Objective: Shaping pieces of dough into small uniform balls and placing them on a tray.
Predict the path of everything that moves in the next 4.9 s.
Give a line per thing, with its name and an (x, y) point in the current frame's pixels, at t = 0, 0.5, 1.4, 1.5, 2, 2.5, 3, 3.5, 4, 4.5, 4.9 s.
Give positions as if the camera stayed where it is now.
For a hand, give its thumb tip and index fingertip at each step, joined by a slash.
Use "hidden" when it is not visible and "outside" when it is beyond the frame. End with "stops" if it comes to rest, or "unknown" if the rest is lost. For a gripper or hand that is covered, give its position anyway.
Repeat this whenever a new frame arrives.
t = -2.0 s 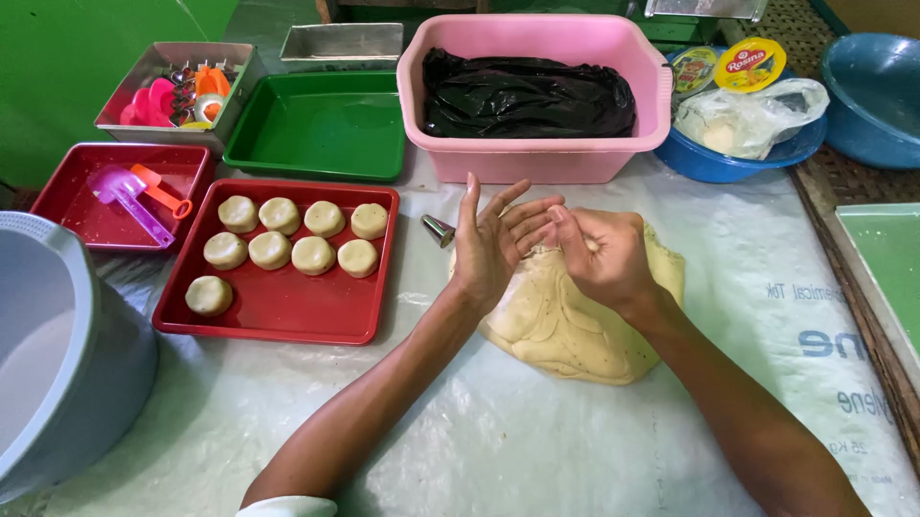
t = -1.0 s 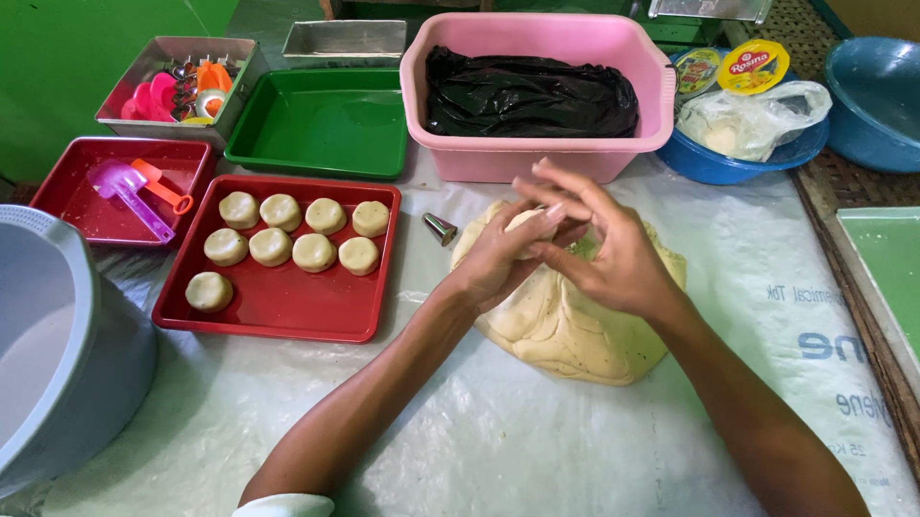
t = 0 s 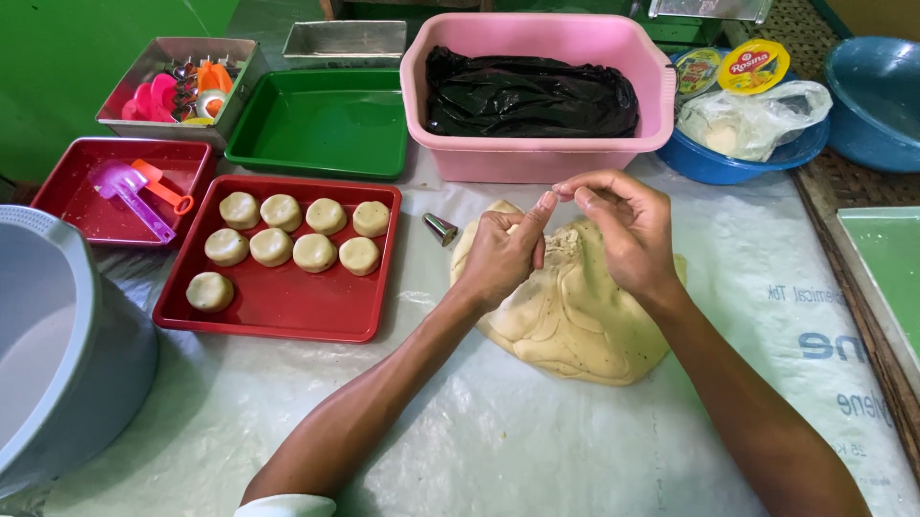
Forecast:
small piece of dough: (513, 233) (535, 226) (602, 240) (586, 228) (519, 228) (498, 239) (508, 243) (510, 244) (513, 244) stops
left hand: (547, 193)/(541, 257) (504, 167)/(543, 188) (509, 183)/(553, 198) (509, 181)/(554, 192) (556, 214)/(553, 190) (503, 195)/(521, 208) (518, 215)/(529, 216) (523, 219)/(533, 221) (525, 212)/(537, 223) (536, 205)/(542, 229) (538, 216)/(541, 222)
right hand: (577, 194)/(565, 187) (549, 219)/(539, 198) (569, 202)/(578, 253) (554, 219)/(552, 231) (535, 258)/(537, 171) (540, 250)/(534, 241) (541, 244)/(543, 238) (546, 245)/(545, 246) (556, 221)/(556, 214) (536, 244)/(529, 230) (532, 248)/(537, 236)

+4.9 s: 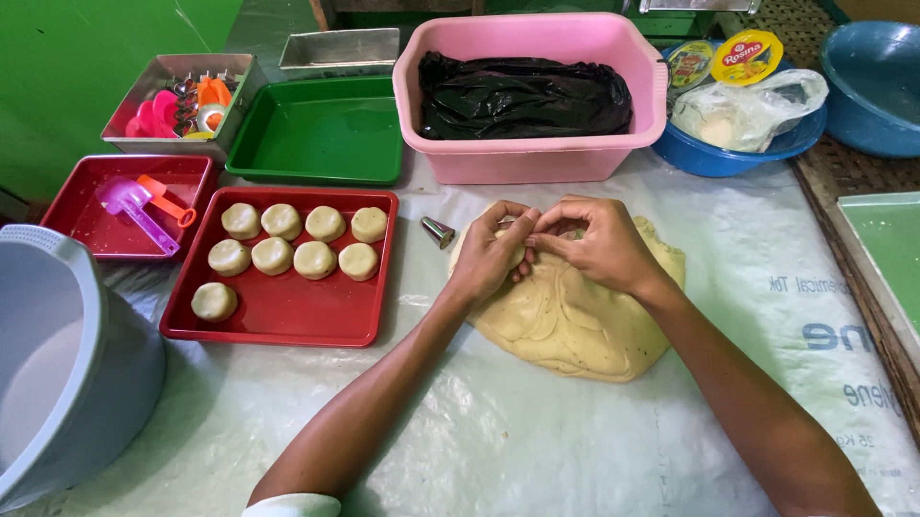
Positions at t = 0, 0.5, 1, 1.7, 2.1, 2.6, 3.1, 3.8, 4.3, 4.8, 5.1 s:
small piece of dough: (512, 247) (513, 246) (518, 251) (519, 250) (521, 244) (521, 244) hidden hidden (595, 248) (519, 259) (536, 229)
left hand: (532, 214)/(536, 220) (518, 227)/(531, 210) (525, 238)/(533, 213) (524, 239)/(536, 220) (536, 255)/(543, 222) (540, 251)/(549, 230) (533, 208)/(541, 205) (477, 176)/(553, 182) (495, 183)/(561, 194) (493, 178)/(550, 170) (571, 210)/(586, 225)
right hand: (526, 246)/(531, 234) (547, 227)/(541, 217) (555, 239)/(548, 234) (555, 241)/(546, 238) (554, 240)/(546, 240) (552, 239)/(547, 243) (548, 206)/(535, 189) (537, 217)/(525, 208) (557, 209)/(571, 275) (487, 279)/(508, 184) (540, 213)/(563, 150)

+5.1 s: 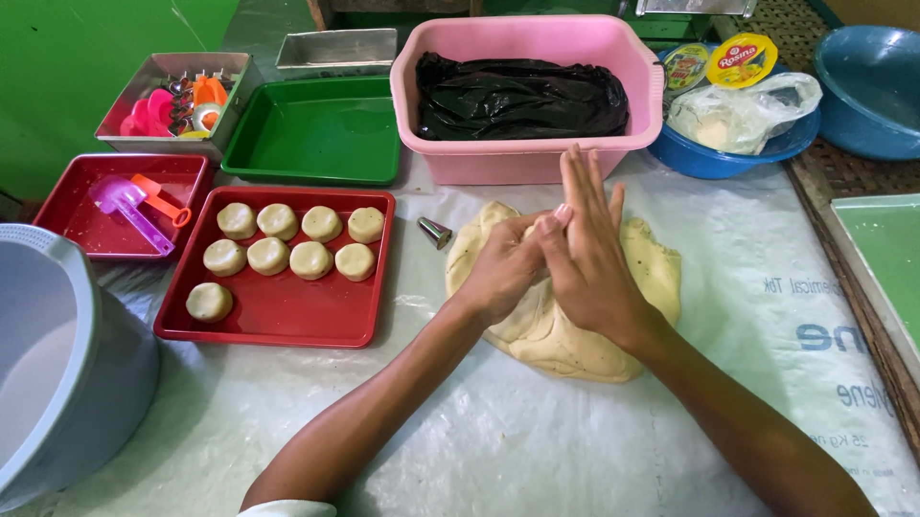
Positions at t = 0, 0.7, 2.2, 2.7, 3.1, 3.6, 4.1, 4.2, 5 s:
small piece of dough: (535, 231) (518, 245) (507, 246) (518, 246) (504, 250) (511, 249) (517, 264) (519, 269) (529, 295)
left hand: (570, 212)/(585, 228) (508, 178)/(542, 238) (492, 174)/(524, 158) (539, 206)/(541, 184) (497, 182)/(515, 257) (500, 187)/(528, 218) (494, 179)/(533, 192) (505, 202)/(532, 217) (511, 267)/(515, 212)
right hand: (540, 215)/(563, 152) (525, 242)/(524, 188) (490, 260)/(492, 202) (535, 240)/(532, 175) (528, 235)/(526, 194) (532, 225)/(525, 201) (564, 215)/(539, 223) (577, 187)/(557, 234) (525, 257)/(506, 206)

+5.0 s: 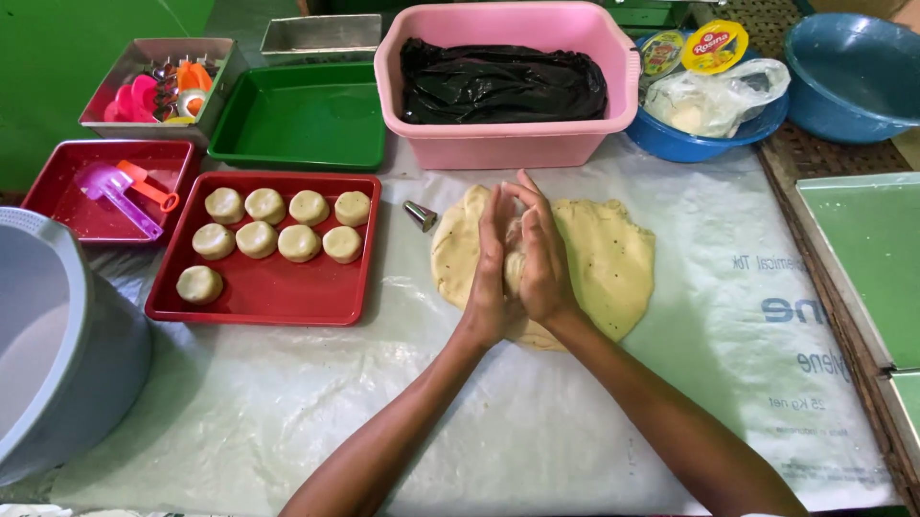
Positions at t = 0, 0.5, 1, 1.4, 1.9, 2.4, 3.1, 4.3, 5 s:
small piece of dough: (515, 270) (520, 238) (524, 242) (527, 245) (531, 249) (550, 240) (497, 221) (511, 233) (515, 231)
left hand: (496, 243)/(500, 191) (477, 198)/(476, 140) (508, 209)/(494, 139) (455, 187)/(435, 138) (539, 281)/(499, 158) (571, 250)/(539, 191) (499, 202)/(487, 183) (511, 217)/(504, 188) (530, 238)/(499, 182)
right hand: (508, 232)/(490, 184) (531, 184)/(507, 127) (510, 223)/(496, 145) (469, 241)/(465, 182) (548, 189)/(513, 191) (623, 155)/(560, 118) (487, 252)/(490, 215) (489, 250)/(493, 224) (493, 251)/(494, 216)

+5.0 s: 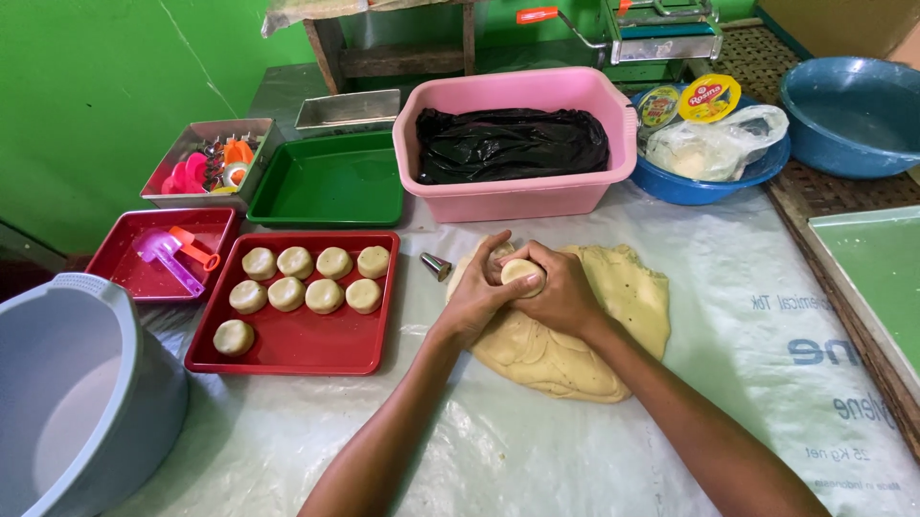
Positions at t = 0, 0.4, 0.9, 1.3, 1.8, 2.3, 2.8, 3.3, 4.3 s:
left hand: (535, 284)/(507, 232) (531, 286)/(516, 232) (512, 263)/(502, 231) (538, 290)/(516, 236) (528, 280)/(515, 236) (525, 272)/(511, 235) (534, 288)/(516, 233) (513, 263)/(502, 232) (520, 271)/(507, 234)
right hand: (501, 296)/(501, 263) (505, 304)/(494, 267) (494, 309)/(491, 266) (508, 285)/(512, 258) (502, 294)/(503, 269) (498, 303)/(496, 275) (504, 295)/(494, 253) (488, 310)/(493, 273) (500, 293)/(501, 263)

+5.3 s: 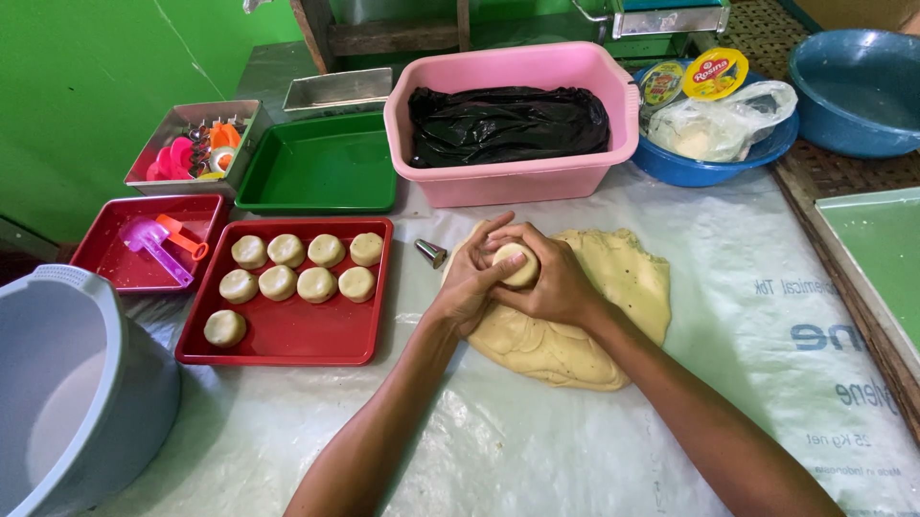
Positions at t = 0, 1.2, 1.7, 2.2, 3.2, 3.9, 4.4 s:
small piece of dough: (515, 264) (502, 244) (505, 249) (523, 258) (512, 249) (511, 265) (514, 267)
left hand: (523, 259)/(509, 212) (494, 230)/(490, 213) (503, 231)/(495, 206) (527, 258)/(503, 210) (516, 242)/(500, 217) (526, 250)/(507, 216) (520, 246)/(503, 213)
right hand: (487, 292)/(490, 242) (504, 266)/(492, 229) (489, 271)/(499, 231) (503, 268)/(495, 231) (503, 274)/(493, 216) (496, 283)/(489, 245) (484, 282)/(503, 258)

